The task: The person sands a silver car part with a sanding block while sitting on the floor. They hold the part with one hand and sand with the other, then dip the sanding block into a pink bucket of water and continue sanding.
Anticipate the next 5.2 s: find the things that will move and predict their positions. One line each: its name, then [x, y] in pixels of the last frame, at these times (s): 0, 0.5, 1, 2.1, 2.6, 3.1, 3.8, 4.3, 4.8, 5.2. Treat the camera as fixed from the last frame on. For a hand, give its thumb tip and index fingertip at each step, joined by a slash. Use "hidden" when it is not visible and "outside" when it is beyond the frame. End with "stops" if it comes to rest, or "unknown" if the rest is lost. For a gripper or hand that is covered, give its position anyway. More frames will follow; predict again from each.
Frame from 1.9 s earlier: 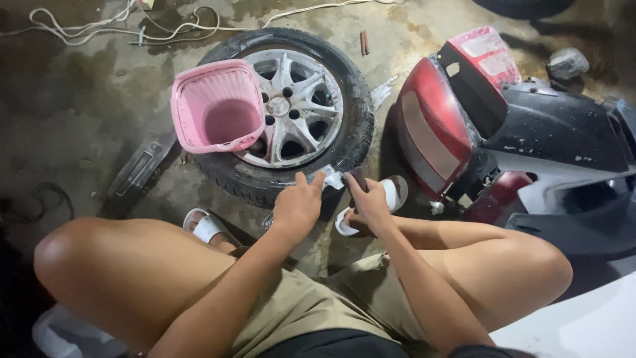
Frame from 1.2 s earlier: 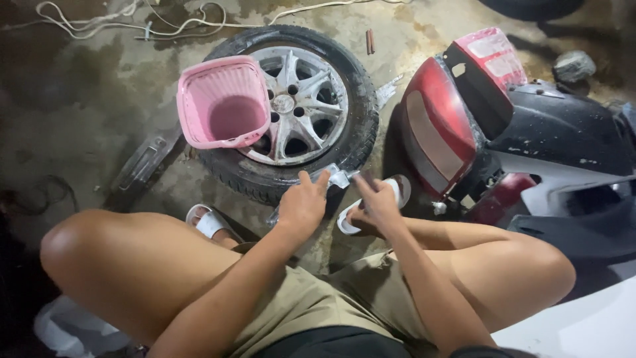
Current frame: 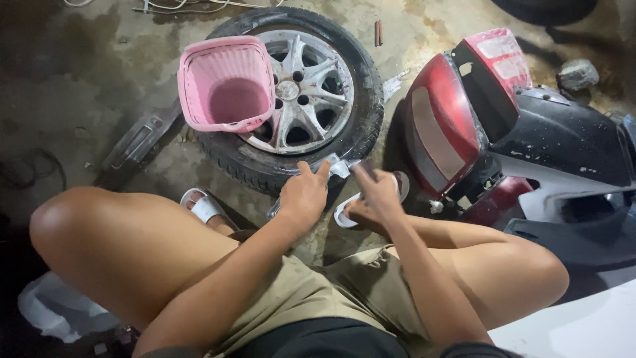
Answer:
dark brown sanding block: [367, 169] [367, 172] [367, 172] [366, 169] [391, 159] [377, 159] [374, 164] [374, 165] [379, 166] [370, 162]
right hand: [346, 169]/[353, 188] [354, 168]/[358, 186] [354, 171]/[360, 188] [351, 164]/[360, 177] [377, 155]/[380, 175] [358, 157]/[371, 171] [379, 152]/[374, 170] [362, 164]/[368, 177] [366, 163]/[370, 177] [360, 159]/[365, 174]

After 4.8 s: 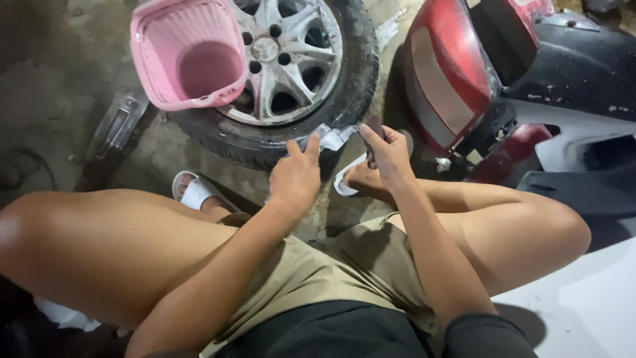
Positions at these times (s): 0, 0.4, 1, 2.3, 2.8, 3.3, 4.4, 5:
dark brown sanding block: [375, 129] [364, 125] [366, 132] [367, 135] [369, 132] [368, 132] [368, 133] [362, 136]
left hand: [311, 162]/[311, 138] [303, 153]/[308, 130] [315, 167]/[320, 127] [330, 153]/[330, 127] stops
right hand: [361, 128]/[366, 143] [352, 124]/[359, 140] [353, 132]/[358, 146] [355, 137]/[362, 147] [354, 132]/[361, 145] [349, 133]/[356, 148] [353, 130]/[359, 146] [348, 136]/[356, 154]

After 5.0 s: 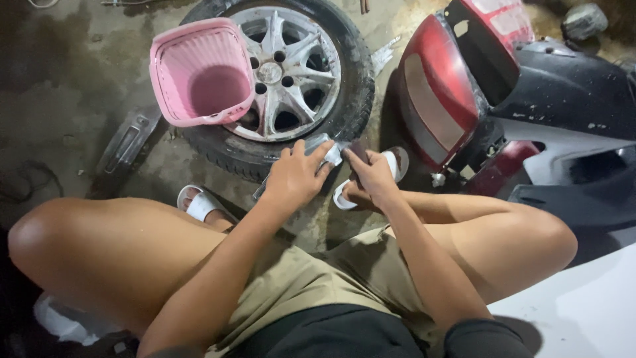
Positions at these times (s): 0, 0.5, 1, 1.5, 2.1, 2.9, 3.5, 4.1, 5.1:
dark brown sanding block: [359, 151] [360, 155] [359, 152] [359, 151] [364, 147] [363, 148] [370, 134] [373, 133] [360, 145]
right hand: [346, 151]/[353, 168] [345, 155]/[352, 171] [344, 153]/[353, 168] [341, 151]/[349, 167] [352, 147]/[360, 160] [346, 187]/[351, 144] [352, 133]/[363, 144] [356, 132]/[366, 143] [345, 147]/[353, 162]

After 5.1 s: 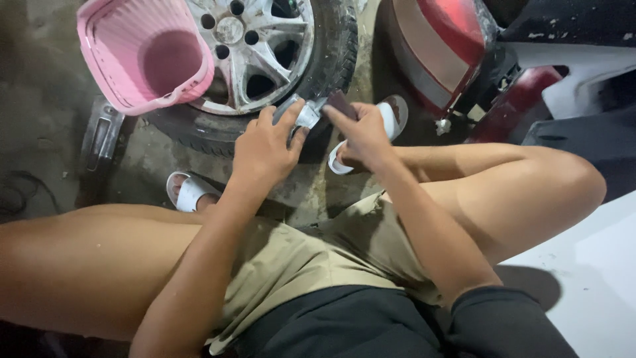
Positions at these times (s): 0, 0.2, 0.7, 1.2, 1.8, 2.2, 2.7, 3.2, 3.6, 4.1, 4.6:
dark brown sanding block: [341, 105] [339, 110] [340, 110] [344, 116] [348, 108] [343, 116] [352, 109] [346, 103] [359, 87] [356, 91] [347, 95]
right hand: [323, 111]/[336, 127] [321, 117]/[331, 133] [323, 116]/[331, 130] [328, 119]/[335, 135] [331, 110]/[341, 123] [320, 120]/[330, 135] [340, 111]/[349, 122] [321, 109]/[340, 113] [334, 90]/[353, 102] [338, 91]/[350, 103] [339, 91]/[346, 111]

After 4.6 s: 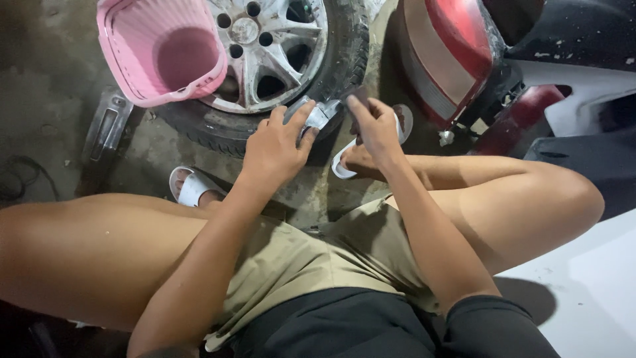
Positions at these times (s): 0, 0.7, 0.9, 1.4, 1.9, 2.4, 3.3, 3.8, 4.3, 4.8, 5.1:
dark brown sanding block: [357, 100] [356, 107] [359, 116] [342, 123] [345, 123] [347, 120] [341, 130] [368, 104] [345, 121] [350, 119] [341, 128]
right hand: [350, 96]/[355, 116] [350, 110]/[350, 107] [350, 119]/[354, 101] [344, 137]/[338, 113] [345, 133]/[341, 108] [342, 124]/[340, 104] [342, 146]/[333, 118] [365, 106]/[358, 92] [341, 131]/[338, 110] [341, 119]/[345, 105] [334, 129]/[331, 115]

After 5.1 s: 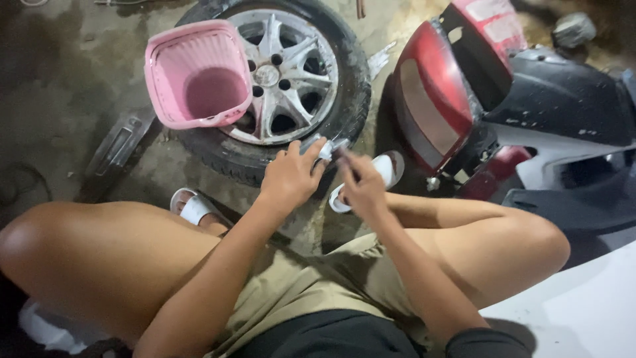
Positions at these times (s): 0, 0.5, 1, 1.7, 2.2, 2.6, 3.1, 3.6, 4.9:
dark brown sanding block: [347, 164] [346, 168] [347, 166] [350, 164] [347, 168] [345, 165] [357, 161] [377, 145] [346, 165]
right hand: [341, 164]/[339, 152] [340, 166]/[338, 158] [335, 172]/[333, 171] [343, 165]/[344, 150] [338, 166]/[337, 155] [340, 159]/[340, 153] [347, 164]/[347, 147] [374, 148]/[372, 142] [343, 167]/[342, 155]

